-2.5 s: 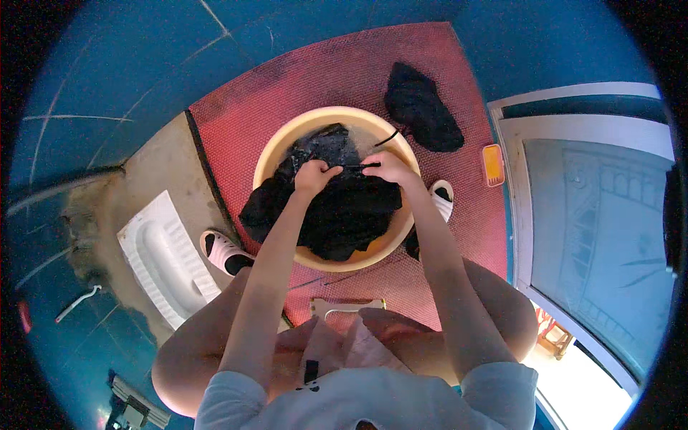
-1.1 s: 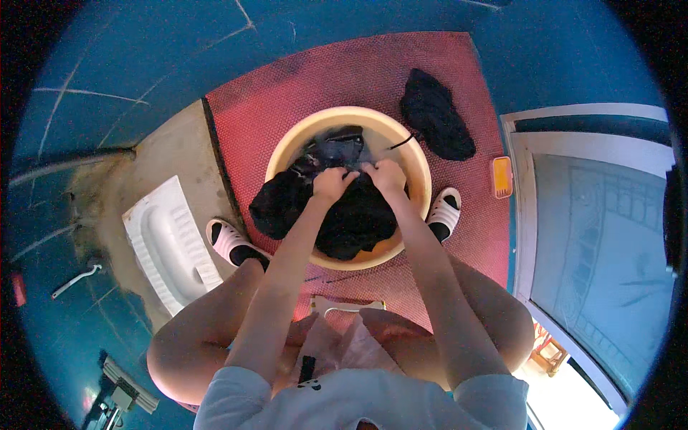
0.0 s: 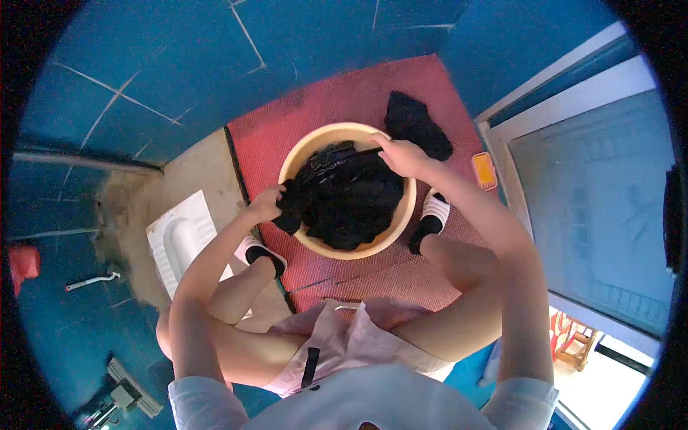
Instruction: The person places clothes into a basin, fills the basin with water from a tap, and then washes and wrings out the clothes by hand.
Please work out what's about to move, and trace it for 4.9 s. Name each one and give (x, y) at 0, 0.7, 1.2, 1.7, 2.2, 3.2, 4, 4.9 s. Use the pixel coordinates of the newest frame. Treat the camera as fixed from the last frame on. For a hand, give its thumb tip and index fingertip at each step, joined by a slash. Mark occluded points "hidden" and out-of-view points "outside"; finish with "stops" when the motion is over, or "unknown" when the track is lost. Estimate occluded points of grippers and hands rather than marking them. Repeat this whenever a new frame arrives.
wet black garment: (331, 177) (340, 154) (308, 150) (315, 173) (315, 170) (325, 61) (342, 57) (297, 130)
left hand: (279, 205)/(283, 189) (303, 167)/(298, 163) (262, 115)/(273, 116) (307, 144)/(309, 123) (315, 118)/(330, 127) (340, 181)/(267, 96) (337, 132)/(321, 96) (293, 114)/(268, 52)
right hand: (380, 156)/(380, 150) (353, 93)/(364, 87) (353, 181)/(347, 125) (332, 129)/(326, 117) (311, 161)/(311, 138) outside outside (311, 184)/(355, 91)

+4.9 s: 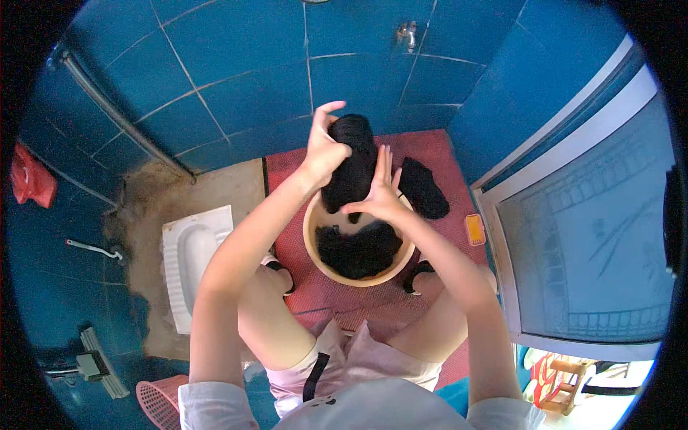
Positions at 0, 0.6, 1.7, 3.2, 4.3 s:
wet black garment: (350, 163) (361, 150) (355, 213) (358, 188) (350, 192)
left hand: (350, 152)/(344, 105) (343, 164)/(349, 117) (329, 261)/(346, 241) (348, 209)/(341, 174) (344, 173)/(341, 169)
right hand: (344, 210)/(388, 148) (349, 165)/(372, 142) (353, 205)/(344, 194) (365, 192)/(367, 167) (371, 206)/(366, 185)

